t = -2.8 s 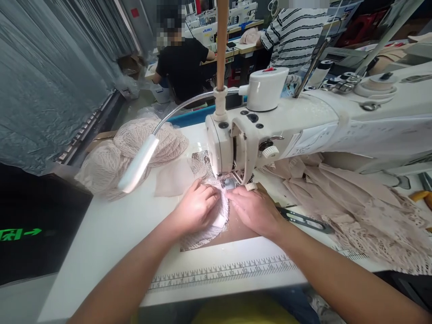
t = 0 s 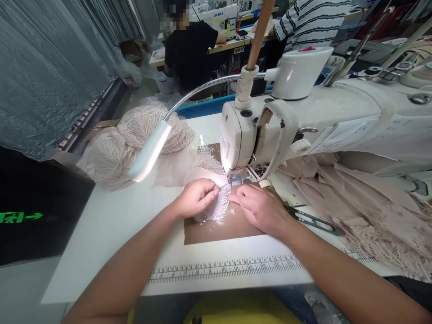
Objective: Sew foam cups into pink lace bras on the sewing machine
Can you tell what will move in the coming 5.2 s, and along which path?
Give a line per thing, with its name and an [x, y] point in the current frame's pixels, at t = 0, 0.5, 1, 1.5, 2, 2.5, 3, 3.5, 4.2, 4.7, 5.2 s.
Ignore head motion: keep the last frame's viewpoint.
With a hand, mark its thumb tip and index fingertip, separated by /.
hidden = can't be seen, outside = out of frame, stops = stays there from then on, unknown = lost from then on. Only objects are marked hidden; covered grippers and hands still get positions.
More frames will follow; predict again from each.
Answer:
pink lace bra cup with foam pad: [209, 186] [207, 183] [206, 179] [205, 177] [205, 176] [205, 176] [204, 172] [205, 172] [200, 167] [198, 167] [201, 185]
left hand: [219, 192]/[211, 200] [223, 202]/[230, 193] [227, 201]/[231, 190] [224, 206]/[230, 197] [224, 209]/[230, 203] [223, 212]/[230, 207] [225, 201]/[232, 195] [226, 197]/[231, 188] [223, 191]/[230, 183] [223, 194]/[221, 180] [232, 214]/[232, 198]
right hand: [242, 199]/[230, 202] [245, 200]/[229, 201] [244, 197]/[230, 192] [242, 203]/[230, 204] [235, 215]/[228, 212] [244, 206]/[232, 208] [241, 208]/[233, 210] [243, 204]/[234, 204] [244, 195]/[232, 190] [246, 194]/[232, 190] [245, 195]/[234, 193]

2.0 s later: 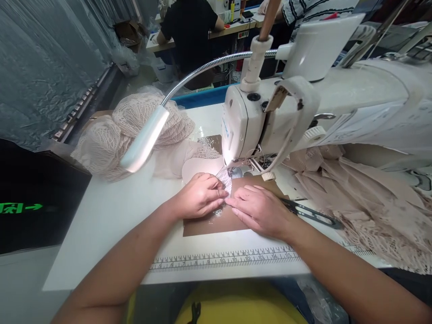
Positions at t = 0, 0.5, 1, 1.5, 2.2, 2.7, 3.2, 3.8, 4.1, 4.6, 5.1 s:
pink lace bra cup with foam pad: [205, 168] [205, 169] [204, 165] [204, 164] [200, 159] [197, 159] [201, 177] [201, 178] [201, 176] [204, 178] [204, 174]
left hand: [224, 202]/[230, 196] [223, 205]/[230, 200] [226, 194]/[233, 188] [226, 190]/[232, 181] [223, 184]/[230, 176] [223, 186]/[221, 172] [232, 207]/[232, 191] [213, 210]/[233, 197] [223, 188]/[212, 199] [221, 187]/[208, 197] [221, 202]/[226, 190]
right hand: [235, 208]/[227, 204] [245, 199]/[232, 201] [241, 201]/[233, 203] [243, 197]/[234, 197] [245, 188]/[232, 183] [246, 187]/[233, 183] [246, 188]/[234, 186] [245, 189]/[230, 183] [242, 190]/[231, 181] [234, 185]/[235, 193] [237, 197]/[242, 206]

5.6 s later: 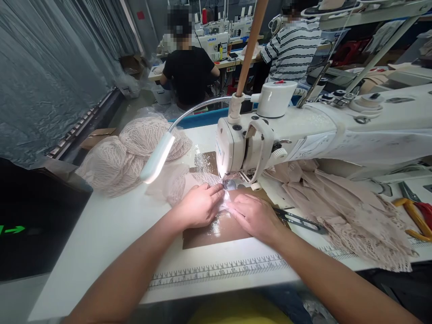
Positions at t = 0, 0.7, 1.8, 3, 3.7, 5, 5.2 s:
pink lace bra cup with foam pad: [200, 184] [196, 177] [197, 197] [212, 248] [216, 252] [223, 242] [225, 240]
black thread snips: [302, 222] [302, 222] hidden [250, 210] [227, 213] [239, 207] [241, 204]
left hand: [218, 206]/[225, 192] [210, 197]/[222, 188] [209, 216]/[217, 219] [217, 214]/[216, 214] [220, 220]/[220, 221] [193, 204]/[198, 194] [192, 204]/[187, 211]
right hand: [231, 207]/[233, 212] [229, 204]/[223, 201] [264, 213]/[254, 204] [245, 213]/[231, 203] [223, 214]/[217, 214] [231, 208]/[234, 211] [233, 208]/[236, 210]

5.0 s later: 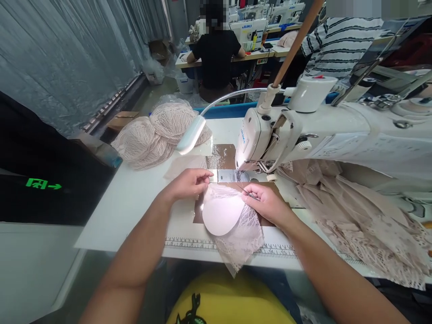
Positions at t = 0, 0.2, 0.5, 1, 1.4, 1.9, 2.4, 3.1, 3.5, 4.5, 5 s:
pink lace bra cup with foam pad: [231, 222] [233, 221] [233, 225] [234, 232] [233, 233] [233, 232] [233, 234] [233, 235] [233, 235] [257, 232] [261, 239]
pink lace bra cup with foam pad: [186, 166] [186, 166] [186, 166] [186, 166] [186, 166] [186, 166] [186, 166] [186, 166] [186, 166] [197, 198] [200, 221]
black thread snips: [251, 195] [253, 193] [252, 196] [246, 196] [248, 197] [241, 195] [240, 199] [245, 197] [243, 199] [243, 219] [233, 190]
left hand: [208, 185]/[214, 178] [208, 185]/[202, 191] [222, 195]/[215, 195] [234, 203]/[234, 193] [233, 204]/[222, 200] [234, 200]/[225, 206] [236, 203]/[227, 209] [237, 206]/[237, 199] [236, 204]/[237, 205] [209, 181]/[210, 176] [221, 191]/[222, 189]
right hand: [242, 195]/[244, 199] [245, 196]/[246, 199] [247, 201]/[246, 202] [239, 199]/[242, 199] [241, 199]/[241, 199] [241, 198]/[235, 193] [235, 200]/[230, 200] [237, 201]/[232, 190] [236, 201]/[232, 198] [254, 222]/[252, 227] [224, 193]/[232, 201]

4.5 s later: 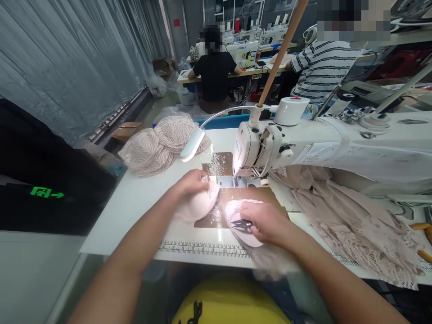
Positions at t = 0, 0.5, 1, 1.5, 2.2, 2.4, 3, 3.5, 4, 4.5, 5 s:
pink lace bra cup with foam pad: [255, 234] [261, 243] stops
pink lace bra cup with foam pad: [198, 202] [201, 219] [202, 220] [204, 219] [210, 220] [198, 213] [203, 214] [203, 211] [206, 213] [206, 216] [206, 218]
black thread snips: [242, 223] [231, 195] [235, 194] [231, 200] [239, 196] [231, 199] [236, 194] [229, 195] [230, 198] [226, 198] [227, 197]
left hand: [210, 187]/[210, 182] [221, 196]/[221, 194] [225, 202]/[221, 204] [226, 203]/[223, 207] [210, 211]/[209, 208] [207, 198]/[207, 198] [224, 202]/[222, 204] [223, 198]/[217, 203] [226, 202]/[219, 207] [228, 206]/[211, 206] [229, 206]/[213, 207]
right hand: [253, 225]/[250, 230] [223, 198]/[230, 205] [229, 195]/[225, 194] [228, 201]/[223, 200] [227, 200]/[232, 206] [225, 200]/[229, 210] [228, 193]/[225, 195] [228, 198]/[226, 196] [226, 198]/[226, 200] stops

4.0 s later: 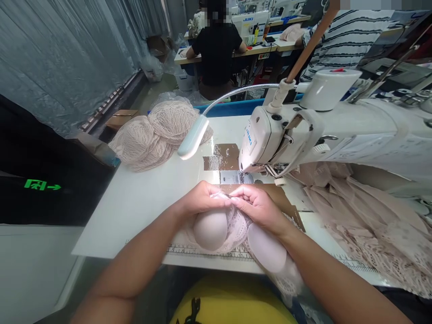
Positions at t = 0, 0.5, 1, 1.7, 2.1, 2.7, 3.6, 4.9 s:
pink lace bra cup with foam pad: [212, 228] [213, 231] [213, 233] [215, 227] [215, 228] [216, 232] [226, 200] [225, 190]
black thread snips: [236, 198] [232, 198] [232, 197] [237, 199] [229, 195] [228, 198] [261, 195] [248, 198]
left hand: [232, 204]/[223, 207] [235, 208]/[214, 207] [235, 208]/[217, 208] [221, 179]/[218, 194] [221, 176]/[221, 189] [226, 180]/[225, 194] [230, 209]/[239, 200] [235, 187]/[242, 176]
right hand: [232, 199]/[231, 200] [228, 201]/[228, 201] [229, 200]/[230, 200] [228, 203]/[227, 198] [229, 197]/[226, 198] [230, 196]/[235, 205] [255, 197]/[264, 206] [254, 199]/[241, 190]

